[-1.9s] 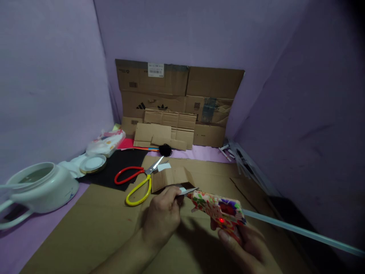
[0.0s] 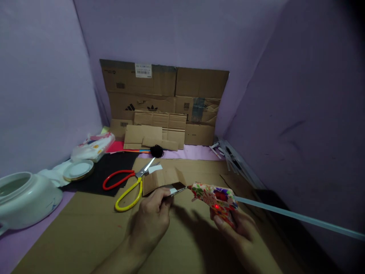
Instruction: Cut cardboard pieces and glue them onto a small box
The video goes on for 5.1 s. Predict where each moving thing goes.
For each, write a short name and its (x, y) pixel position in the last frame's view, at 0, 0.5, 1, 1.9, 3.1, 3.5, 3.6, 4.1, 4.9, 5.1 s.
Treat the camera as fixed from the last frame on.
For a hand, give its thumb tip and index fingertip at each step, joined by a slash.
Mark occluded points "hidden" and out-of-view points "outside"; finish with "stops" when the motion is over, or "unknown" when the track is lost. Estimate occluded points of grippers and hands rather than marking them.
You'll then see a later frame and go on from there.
floral hot glue gun: (216, 199) (213, 185) (204, 164) (206, 172) stops
white-lined cardboard strip: (174, 190) (173, 190) (173, 196) (179, 204) (182, 214) stops
folded brown cardboard strip: (163, 178) (163, 178) (163, 178) (172, 176) (180, 190) stops
left hand: (168, 197)/(175, 195) (171, 200)/(176, 198) (175, 206)/(178, 208) (159, 187)/(165, 166) (172, 218)/(170, 176) (172, 219)/(171, 177) (172, 219)/(171, 177) (172, 221)/(172, 179) stops
right hand: (213, 216)/(210, 207) (213, 196)/(212, 191) (204, 164)/(204, 164) (193, 208)/(190, 216) (189, 212)/(186, 218) (189, 211)/(185, 216) (189, 210)/(184, 215) stops

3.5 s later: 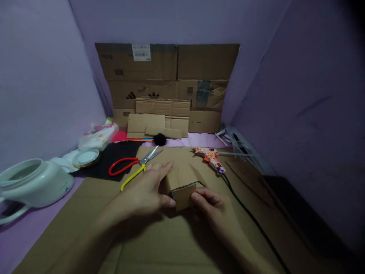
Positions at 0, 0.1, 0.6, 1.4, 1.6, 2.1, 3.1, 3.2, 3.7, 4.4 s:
white-lined cardboard strip: (184, 197) (184, 197) (184, 197) (185, 199) (185, 199) (185, 200) (172, 160) (172, 159) (175, 166) (179, 176)
folded brown cardboard strip: (182, 175) (183, 175) (183, 176) (183, 177) (184, 177) (184, 180) (182, 177) (182, 177) (185, 183) (183, 189)
left hand: (173, 201)/(173, 163) (174, 201)/(172, 163) (174, 203)/(174, 165) (173, 204)/(175, 166) (173, 204)/(176, 166) (174, 205)/(179, 172) (172, 198)/(175, 166) (172, 198)/(175, 166) (176, 211)/(176, 170) (176, 164)/(178, 163)
right hand: (191, 194)/(186, 199) (191, 193)/(186, 198) (191, 194)/(187, 199) (192, 194)/(187, 197) (192, 194)/(187, 196) (192, 195)/(188, 200) (200, 192)/(201, 197) (197, 194)/(197, 197) (188, 192)/(182, 197) (187, 195)/(183, 199)

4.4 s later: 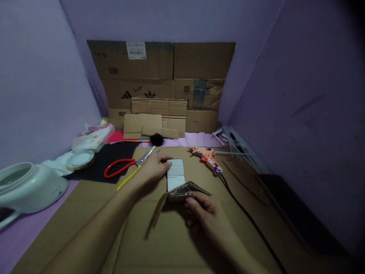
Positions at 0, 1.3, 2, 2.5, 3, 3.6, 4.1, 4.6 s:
white-lined cardboard strip: (176, 177) (173, 183) (177, 193) (179, 207) (183, 211) (181, 205) (181, 203) (182, 201)
folded brown cardboard strip: (180, 190) (180, 197) (181, 199) (179, 191) (181, 190) (181, 188) (179, 188) (181, 184)
left hand: (173, 165)/(175, 164) (176, 187)/(173, 183) (174, 235)/(183, 190) (173, 242)/(181, 184) unknown
right hand: (184, 197)/(180, 200) (189, 200)/(182, 197) (189, 205)/(192, 176) (183, 223)/(183, 171) (181, 221)/(187, 173) (173, 216)/(180, 178) (176, 219)/(183, 177) (191, 209)/(183, 178)

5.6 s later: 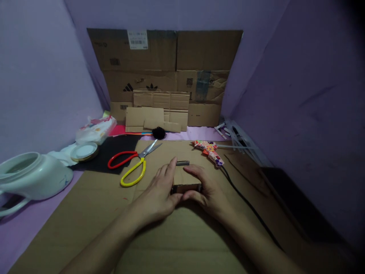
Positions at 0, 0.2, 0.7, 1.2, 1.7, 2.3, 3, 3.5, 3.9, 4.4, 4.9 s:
white-lined cardboard strip: (185, 189) (185, 188) (184, 189) (184, 189) (184, 190) (184, 193) (186, 196) (188, 195) (188, 197) (186, 195) (187, 193)
left hand: (181, 193)/(177, 158) (181, 192)/(176, 159) (181, 193)/(175, 158) (179, 192)/(173, 158) (179, 195)/(175, 159) (178, 198)/(175, 160) (175, 198)/(176, 198) (179, 198)/(176, 198) (179, 200)/(181, 203) (176, 197)/(173, 208) (180, 197)/(164, 155)
right hand: (183, 197)/(183, 170) (182, 196)/(183, 170) (195, 187)/(182, 169) (193, 180)/(182, 170) (194, 178)/(183, 170) (196, 181)/(185, 171) (197, 181)/(185, 173) (198, 182)/(185, 172) (199, 182)/(185, 174) (188, 197)/(184, 171) (189, 193)/(186, 170)

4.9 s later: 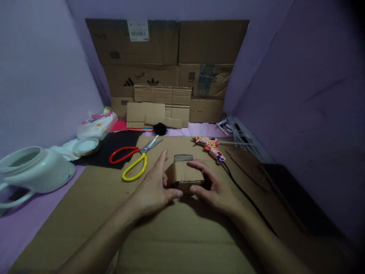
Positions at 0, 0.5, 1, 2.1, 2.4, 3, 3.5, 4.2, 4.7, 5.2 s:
white-lined cardboard strip: (187, 188) (186, 189) (185, 188) (183, 187) (184, 186) (186, 192) (186, 194) (186, 197) (186, 195) (180, 174)
left hand: (180, 191)/(165, 151) (184, 191)/(176, 155) (184, 189)/(178, 157) (184, 189)/(176, 157) (182, 191)/(175, 154) (178, 167)/(176, 156) (179, 170)/(177, 158) (178, 174)/(179, 160) unknown
right hand: (190, 188)/(187, 165) (187, 189)/(188, 158) (187, 186)/(190, 159) (187, 185)/(183, 163) (184, 195)/(183, 164) (190, 192)/(202, 171) (190, 197)/(194, 189) (192, 200)/(194, 198) (200, 197)/(192, 199) (208, 186)/(192, 184)

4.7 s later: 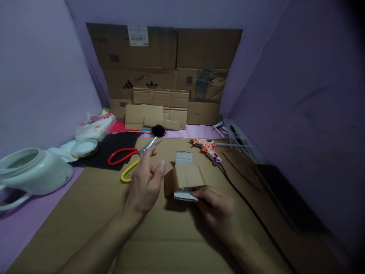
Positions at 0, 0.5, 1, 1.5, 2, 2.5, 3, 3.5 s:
floral hot glue gun: (206, 148) (206, 148) (205, 144) (226, 132) (221, 193) (206, 198) (205, 198) (210, 192)
white-lined cardboard strip: (185, 195) (179, 175) (178, 164) (175, 164) stops
folded brown cardboard strip: (188, 176) (186, 170) (187, 168) (184, 169) stops
right hand: (198, 197)/(191, 199) (206, 186)/(191, 185) (208, 150)/(216, 155) (214, 151)/(219, 147) (221, 205)/(214, 194) (212, 215)/(203, 200) (212, 214)/(202, 198) (211, 209)/(205, 196)

